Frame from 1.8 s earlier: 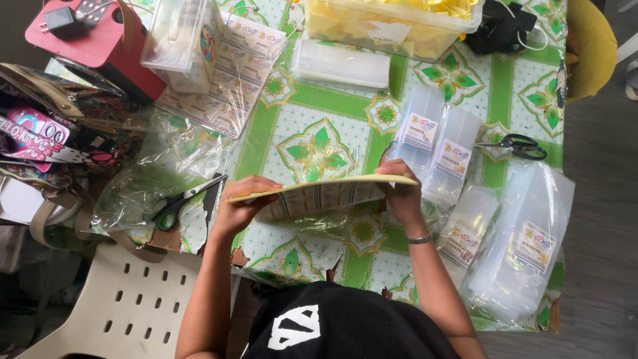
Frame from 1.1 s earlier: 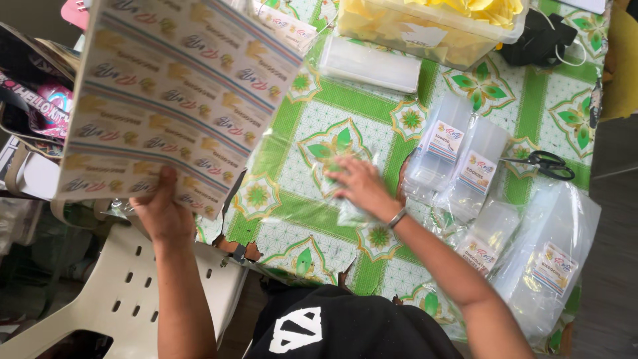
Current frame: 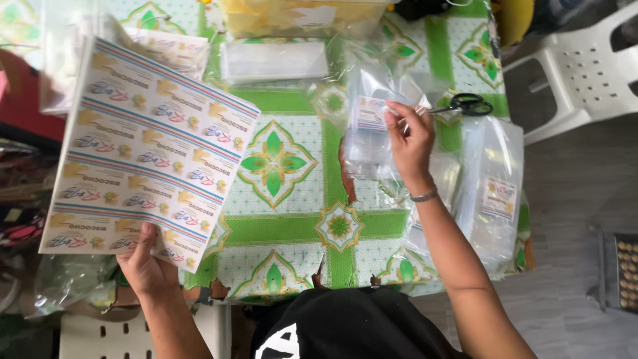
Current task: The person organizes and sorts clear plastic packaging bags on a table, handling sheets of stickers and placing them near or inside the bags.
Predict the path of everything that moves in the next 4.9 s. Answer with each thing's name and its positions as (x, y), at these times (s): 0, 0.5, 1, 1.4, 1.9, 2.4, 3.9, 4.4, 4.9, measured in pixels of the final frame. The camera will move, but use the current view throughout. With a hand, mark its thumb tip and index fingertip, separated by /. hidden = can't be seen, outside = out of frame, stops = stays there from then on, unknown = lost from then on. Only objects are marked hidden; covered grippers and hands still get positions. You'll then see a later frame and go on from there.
stack of printed sticker sheets: (152, 155) (212, 157) (205, 163) (225, 189) (233, 183) (241, 185) stops
clear plastic sleeve: (379, 100) (398, 113) (381, 125) (381, 129) (385, 131) (395, 144) (387, 129) (384, 135) (385, 140)
lined spiral notebook: hidden hidden hidden hidden hidden (364, 60) (288, 82) (78, 65) (107, 42)
left hand: (149, 223)/(135, 204) (192, 211)/(181, 196) (189, 216)/(177, 201) (205, 220)/(189, 209) (307, 177)/(314, 165) (373, 157)/(383, 146) (274, 100)/(270, 90) (47, 53)/(40, 49) (89, 69)/(85, 70)
right hand: (386, 115)/(389, 104) (383, 129)/(390, 121) (351, 144)/(359, 135) (351, 134)/(357, 135) (371, 119)/(372, 117) (368, 127)/(353, 109) (358, 133)/(358, 103) (376, 118)/(380, 102) (468, 64)/(465, 59)

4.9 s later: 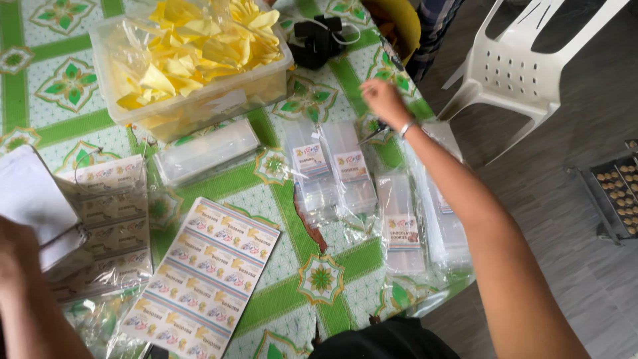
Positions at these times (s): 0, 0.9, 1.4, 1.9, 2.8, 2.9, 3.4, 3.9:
clear plastic sleeve: (327, 177) (325, 169) (329, 178) (330, 181) (332, 185) (331, 189) (325, 199) (325, 199)
left hand: (21, 234)/(18, 237) (286, 204)/(293, 199) (324, 217)/(326, 201) (324, 229)/(322, 212) (259, 254)/(255, 241) (212, 265)/(187, 250) (178, 271)/(147, 267) (166, 306)/(158, 291)
right hand: (363, 89)/(360, 87) (301, 173)/(293, 152) (298, 166)/(294, 157) (303, 177)/(296, 155) (302, 179)/(295, 160) (300, 174)/(299, 160) (275, 297)/(269, 289) (268, 302)/(263, 286)

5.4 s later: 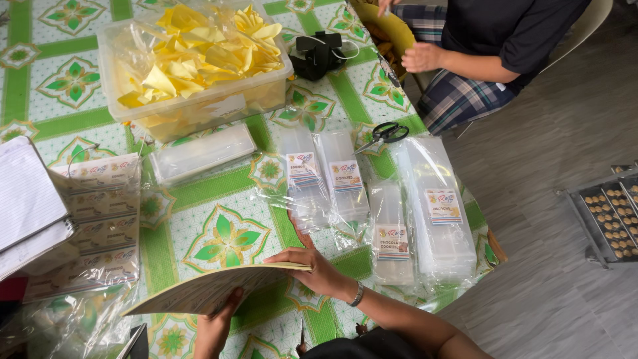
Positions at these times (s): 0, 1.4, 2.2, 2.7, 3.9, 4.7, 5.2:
stack of printed sticker sheets: (214, 287) (260, 233) (246, 238) (239, 240) (235, 239) (316, 200) (313, 213)
clear plastic sleeve: (314, 186) (314, 186) (323, 189) (327, 190) (330, 187) hidden hidden
left hand: (238, 293)/(236, 285) (244, 291)/(239, 275) (232, 292)/(233, 275) (229, 292)/(228, 273) (228, 292)/(226, 274) (290, 254)/(292, 239) (293, 262)/(291, 247)
right hand: (282, 273)/(267, 262) (297, 267)/(279, 262) (331, 203)/(333, 189) (333, 196)/(333, 191) (335, 197)/(334, 190) (316, 230)/(318, 215) (319, 237)/(318, 217)

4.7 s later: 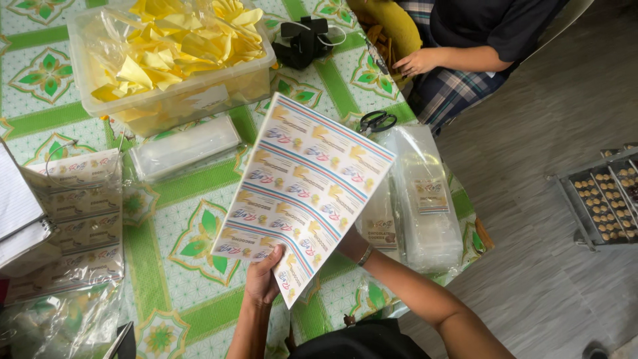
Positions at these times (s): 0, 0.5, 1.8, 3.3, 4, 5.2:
stack of printed sticker sheets: (304, 194) (301, 208) (289, 210) (287, 271) (272, 264) (265, 253)
clear plastic sleeve: hidden hidden hidden (314, 175) (298, 164) (300, 175)
left hand: (279, 250)/(281, 234) (282, 257)/(280, 242) (275, 263)/(275, 245) (243, 318)/(250, 298) (237, 317)/(242, 302) (255, 302)/(251, 290)
right hand: (305, 225)/(306, 210) (307, 232)/(307, 212) (298, 253)/(296, 238) (321, 207)/(324, 198) (318, 204)/(314, 196) (333, 197)/(342, 178)

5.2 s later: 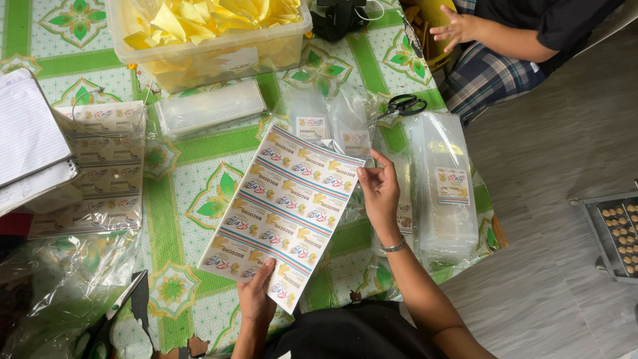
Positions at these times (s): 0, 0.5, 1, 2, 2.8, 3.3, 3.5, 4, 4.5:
stack of printed sticker sheets: (284, 217) (308, 206) (301, 197) (246, 216) (249, 199) (253, 209) (248, 214) (148, 220) (111, 196)
clear plastic sleeve: (329, 145) (334, 152) (302, 190) (246, 216) (249, 199) (253, 209) (248, 214) (148, 220) (111, 196)
left hand: (268, 263)/(265, 252) (295, 255)/(290, 245) (292, 291)/(296, 267) (235, 241)/(232, 233) (264, 282)/(244, 254) (270, 271)/(254, 252) (259, 266)/(246, 258) (156, 277)/(133, 259) (124, 244)/(104, 249)
right hand: (359, 171)/(370, 153) (383, 156)/(362, 154) (339, 203)/(328, 196) (295, 222)/(295, 220) (289, 253)/(284, 247) (295, 253)/(286, 247) (287, 262)/(281, 258) (275, 268)/(266, 270) (285, 270)/(277, 274)

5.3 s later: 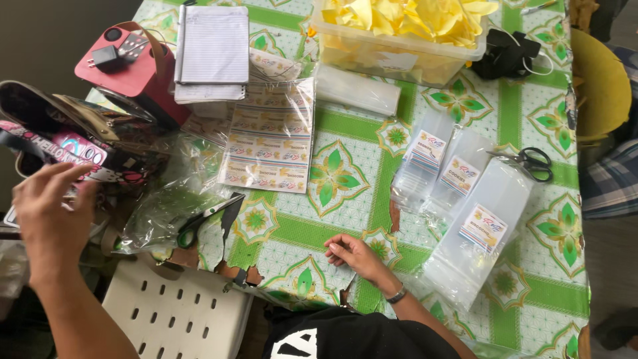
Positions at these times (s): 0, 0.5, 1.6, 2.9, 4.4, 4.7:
large pack of clear bags: (480, 231) (480, 231) (480, 231) (402, 198) (355, 184) (355, 184)
small pack of chocolate cookie bags: (463, 247) (463, 247) (463, 247) (463, 247) (423, 188) (415, 132)
left hand: (94, 186)/(83, 172) (119, 168)/(66, 139) (440, 146)/(423, 124) (366, 203)/(373, 200) (452, 185)/(444, 162) (434, 133)/(419, 113)
right hand: (333, 246)/(326, 248) (347, 234)/(341, 233) (516, 234)/(522, 234) (502, 266)/(500, 264) (510, 196)/(497, 186) (493, 179)/(494, 171)

